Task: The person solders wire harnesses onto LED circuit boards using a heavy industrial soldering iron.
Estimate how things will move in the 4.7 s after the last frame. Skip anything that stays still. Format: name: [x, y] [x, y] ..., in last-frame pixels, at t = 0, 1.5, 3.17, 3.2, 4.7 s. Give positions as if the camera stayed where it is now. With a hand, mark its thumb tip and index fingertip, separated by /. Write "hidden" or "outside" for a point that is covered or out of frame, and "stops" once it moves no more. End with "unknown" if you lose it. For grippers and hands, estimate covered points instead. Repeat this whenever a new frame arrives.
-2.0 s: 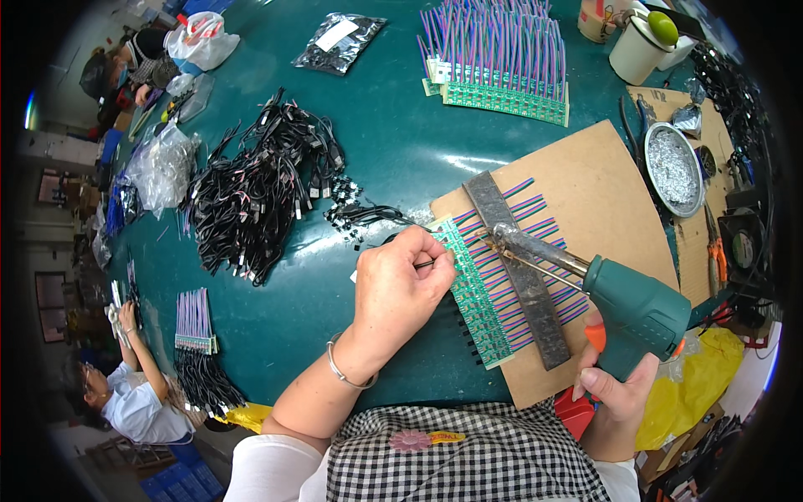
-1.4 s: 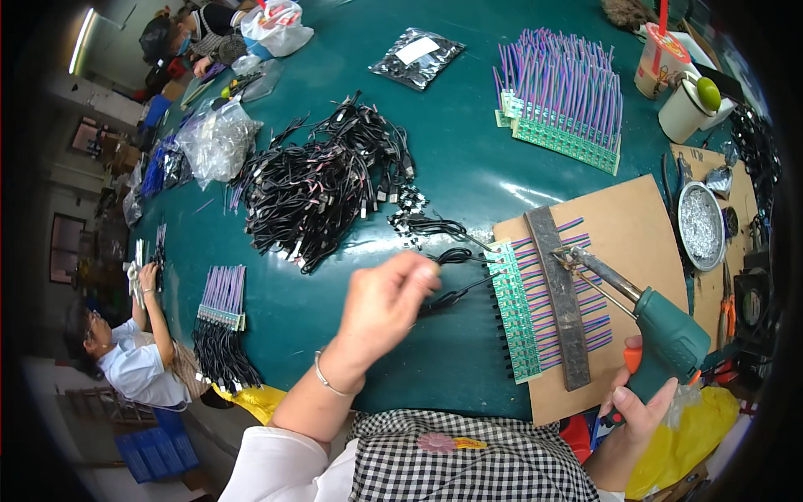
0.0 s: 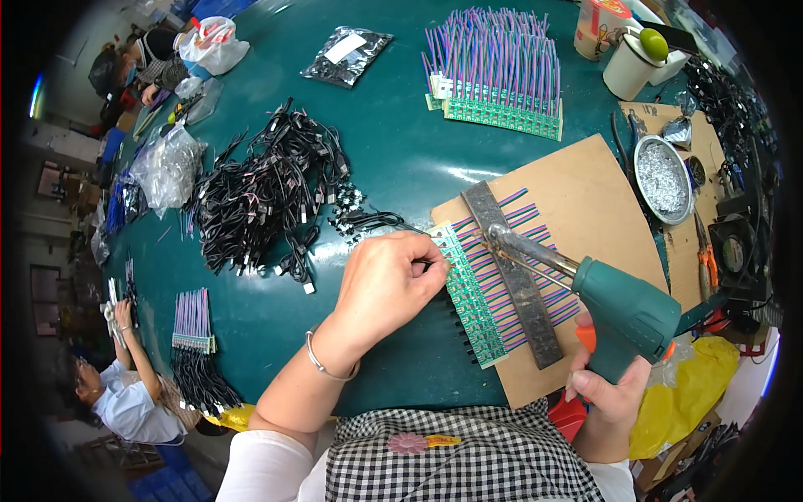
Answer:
green soldering gun: [610, 297] [601, 309] [619, 301] [620, 300] [549, 276]
black coiled USB cable: [404, 265] [410, 273] [397, 281] [392, 282] [381, 310]
left hand: [439, 266]/[432, 263] [439, 266]/[430, 264] [434, 272]/[421, 272] [430, 274]/[420, 275] [478, 352]/[475, 348]
right hand: [576, 375]/[603, 308] [577, 380]/[596, 322] [585, 377]/[610, 306] [589, 376]/[613, 307] [499, 351]/[529, 296]

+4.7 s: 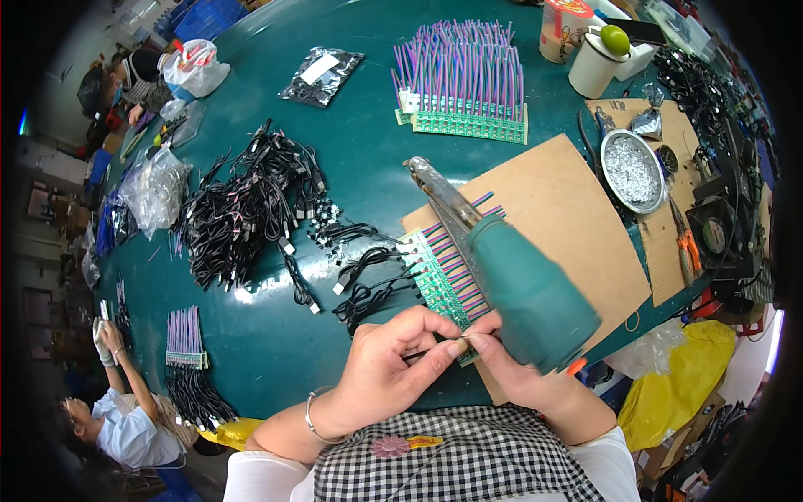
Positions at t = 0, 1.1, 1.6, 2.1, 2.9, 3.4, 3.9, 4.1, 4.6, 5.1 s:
green soldering gun: [514, 271] [572, 311] [563, 310] [582, 312] [568, 321] [588, 305] [570, 311] [598, 293] [705, 244] [637, 292]
black coiled USB cable: [399, 359] [389, 284] [388, 284] [388, 285] [388, 288] [390, 285] [390, 284] [391, 284] [377, 289] [388, 292]
left hand: [453, 349]/[450, 345] [419, 276]/[411, 282] [419, 278]/[410, 283] stops
right hand: [474, 346]/[496, 291] [551, 380]/[566, 328] [545, 376]/[556, 338] [558, 377]/[574, 323] [548, 383]/[561, 344] [563, 376]/[583, 315] [553, 376]/[565, 323] [572, 365]/[590, 304] [676, 279]/[678, 247] [612, 359]/[627, 299]

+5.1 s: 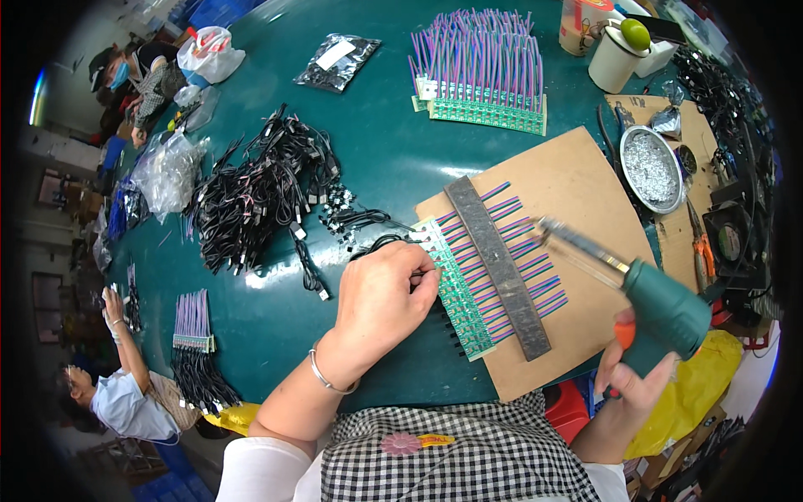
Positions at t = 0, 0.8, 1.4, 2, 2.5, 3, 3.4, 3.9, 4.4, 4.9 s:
green soldering gun: [654, 296] [578, 320] [599, 306] [708, 229] [688, 256] [650, 260] [626, 268] [502, 259] [568, 255] [571, 278]
black coiled USB cable: [401, 281] [405, 268] [404, 263] [403, 264] [373, 288] [373, 307] [373, 307] [373, 307] [373, 307] hidden
black coiled USB cable: [310, 270] [310, 270] [310, 270] [310, 270] [310, 270] [309, 271] [293, 266] [398, 367] [414, 353] [396, 310]
left hand: [435, 269]/[425, 267] [436, 272]/[423, 273] [437, 270]/[426, 269] [434, 271]/[423, 269] [390, 294]/[387, 268] [312, 250]/[294, 258] [315, 265]/[303, 267] [441, 351]/[429, 352] [476, 346]/[478, 344] [437, 307]/[432, 308]
right hand: [624, 364]/[643, 303] [558, 381]/[570, 342] [574, 379]/[595, 316] [679, 258]/[690, 238] [650, 328]/[664, 275] [615, 344]/[636, 276] [591, 355]/[613, 282] [474, 349]/[488, 312] [495, 338]/[532, 279] [510, 360]/[535, 303]

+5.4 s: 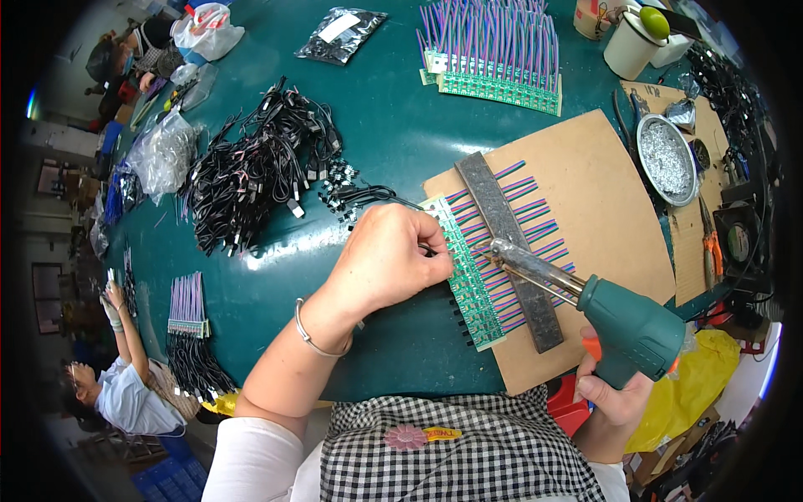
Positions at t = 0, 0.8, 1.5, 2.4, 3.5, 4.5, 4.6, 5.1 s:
green soldering gun: [616, 314] [594, 312] [615, 312] [596, 322] [643, 288] [552, 260] [549, 259] [535, 260]
black coiled USB cable: [389, 276] [386, 277] [387, 278] [404, 272] [379, 290] stops
left hand: [440, 257]/[431, 254] [437, 257]/[433, 255] [442, 259]/[431, 255] [449, 263]/[438, 261] [270, 230]/[263, 222] [468, 351]/[466, 346] [472, 351]/[466, 347] [470, 340]/[464, 336]
right hand: [579, 383]/[608, 321] [568, 380]/[588, 330] [585, 380]/[610, 318] [569, 386]/[590, 340] [607, 361]/[627, 302] [511, 347]/[518, 331] [508, 346]/[517, 323] [502, 350]/[513, 308]

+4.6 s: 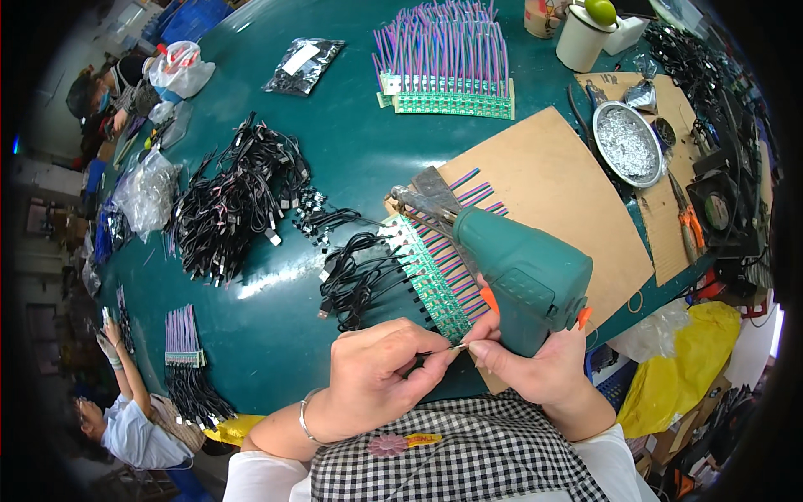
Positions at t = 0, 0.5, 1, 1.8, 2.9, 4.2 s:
green soldering gun: [507, 257] [496, 260] [593, 294] [569, 320] [577, 322] [595, 307]
black coiled USB cable: [401, 365] [388, 358] [379, 287] [383, 288] [381, 285] [380, 292]
left hand: [444, 353]/[437, 350] [441, 343]/[434, 339] [415, 278]/[406, 281] [414, 278]/[406, 283] [419, 285]/[411, 286] [418, 283]/[409, 284]
right hand: [478, 345]/[483, 322] [475, 350]/[479, 308] [553, 375]/[579, 306] [553, 385]/[564, 338] [558, 385]/[574, 337] [568, 377]/[579, 328]

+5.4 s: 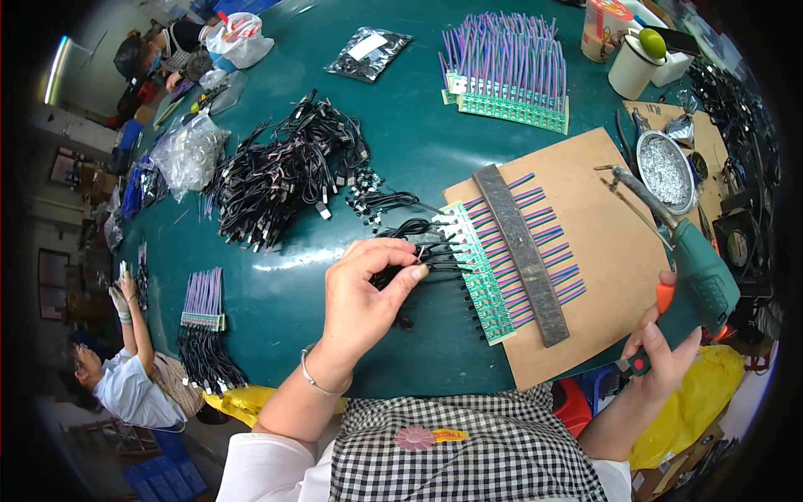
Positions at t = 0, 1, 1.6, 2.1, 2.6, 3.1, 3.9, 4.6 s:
green soldering gun: [694, 257] [567, 276] [567, 272] [586, 290] [612, 341] [613, 336] [610, 345] [623, 330]
black coiled USB cable: [390, 281] [410, 283] [410, 283] hidden hidden hidden hidden hidden
black coiled USB cable: hidden [455, 356] [450, 351] [438, 301] [440, 286] stops
left hand: [419, 275]/[405, 250] [494, 355]/[496, 351] [499, 349]/[491, 347] [477, 296]/[469, 299] [470, 279]/[460, 281] [471, 279]/[462, 282] [471, 286]/[462, 285] [472, 285]/[463, 287]
right hand: [654, 321]/[670, 274] [524, 354]/[535, 325] [518, 356]/[542, 303] [534, 368]/[563, 306] [582, 401]/[604, 351] [576, 396]/[595, 352] [579, 404]/[601, 356] [592, 392]/[612, 337]

